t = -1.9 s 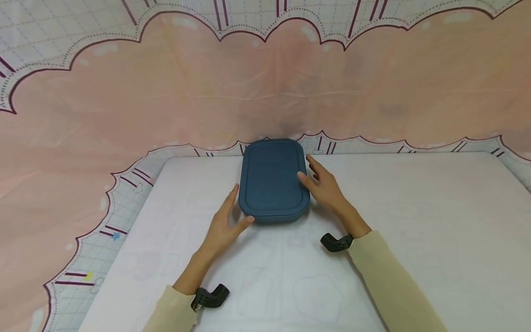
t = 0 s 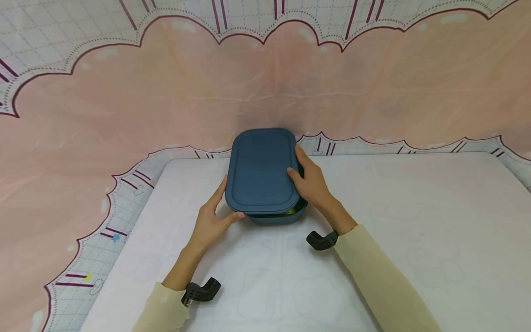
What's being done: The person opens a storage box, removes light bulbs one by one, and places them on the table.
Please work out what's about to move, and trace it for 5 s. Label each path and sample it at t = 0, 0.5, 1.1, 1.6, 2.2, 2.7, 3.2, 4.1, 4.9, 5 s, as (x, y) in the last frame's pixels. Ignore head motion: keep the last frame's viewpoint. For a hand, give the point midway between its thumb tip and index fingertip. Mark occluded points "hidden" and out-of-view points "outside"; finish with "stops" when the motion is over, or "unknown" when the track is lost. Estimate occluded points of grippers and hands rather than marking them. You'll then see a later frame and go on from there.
dark blue box lid: (263, 171) (245, 170) (226, 172) (207, 177) (189, 188) (180, 196) (188, 201) (192, 204) stops
left hand: (230, 195) (212, 196) (191, 200) (172, 206) (153, 218) (144, 227) (155, 229) (160, 227) stops
right hand: (287, 157) (269, 156) (252, 156) (234, 161) (215, 171) (204, 180) (211, 187) (212, 190) stops

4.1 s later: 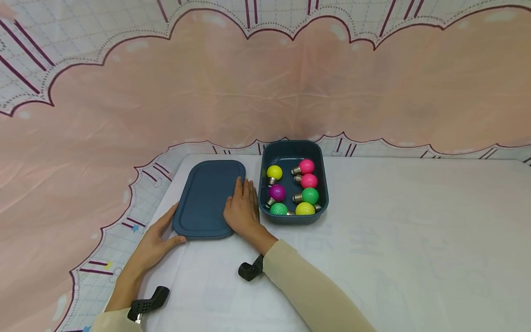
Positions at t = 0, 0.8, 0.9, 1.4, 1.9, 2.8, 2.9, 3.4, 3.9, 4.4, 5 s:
left hand: (179, 220) (181, 219) (180, 219) (179, 218) (173, 206) (226, 187) (233, 187) (257, 192) (261, 194) stops
right hand: (230, 186) (230, 188) (231, 188) (225, 189) (221, 184) (284, 171) (289, 173) (292, 180) (284, 193) (276, 206) (273, 208)

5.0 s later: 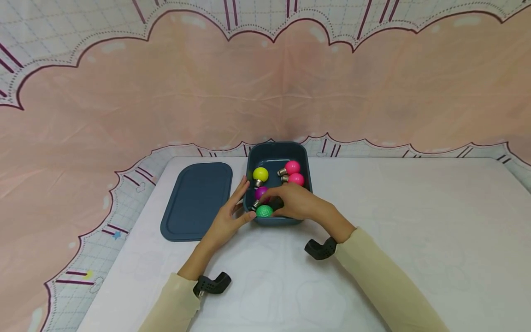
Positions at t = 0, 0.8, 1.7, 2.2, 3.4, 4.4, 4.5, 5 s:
green light bulb: (265, 211) (261, 204) (259, 204) (259, 203) (292, 163) (336, 146) (339, 147) (345, 155)
right hand: (259, 210) (258, 201) (253, 203) (251, 203) (285, 164) (330, 146) (332, 147) (338, 153)

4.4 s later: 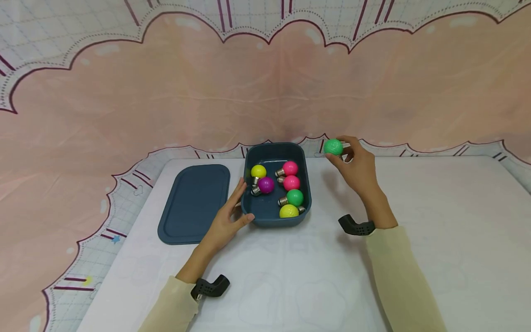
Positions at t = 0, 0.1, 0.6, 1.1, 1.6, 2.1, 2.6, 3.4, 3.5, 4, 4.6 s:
green light bulb: (334, 148) (336, 149) (342, 156) (338, 164) (336, 166) stops
right hand: (327, 147) (329, 148) (335, 155) (332, 163) (329, 163) (328, 163) (330, 164) (330, 164) (330, 164) (333, 160) (333, 149)

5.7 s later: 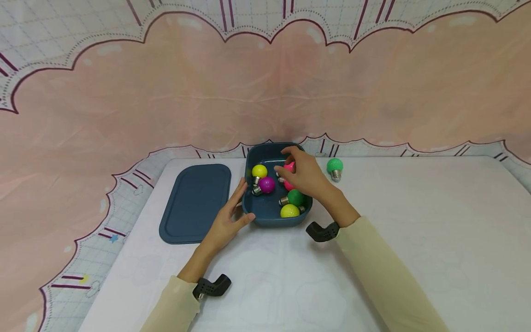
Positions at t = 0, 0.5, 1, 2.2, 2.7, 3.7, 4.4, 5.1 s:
purple light bulb: (266, 185) (266, 185) (266, 185) (267, 184) (267, 183) (288, 159) (331, 148) (358, 152)
right hand: (273, 161) (258, 177) (253, 184) (258, 185) (257, 183) (279, 158) (323, 145) (350, 150)

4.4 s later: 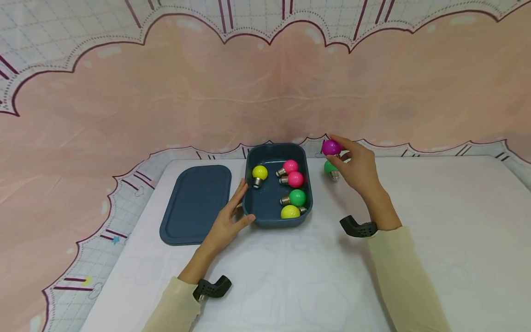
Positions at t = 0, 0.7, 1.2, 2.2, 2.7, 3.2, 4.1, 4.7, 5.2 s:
purple light bulb: (331, 148) (358, 153) (356, 161) (352, 164) (352, 164) (352, 165) (351, 164) (351, 164) hidden
right hand: (323, 146) (350, 150) (351, 159) (346, 161) (346, 161) (347, 161) (357, 153) (341, 150) (317, 147)

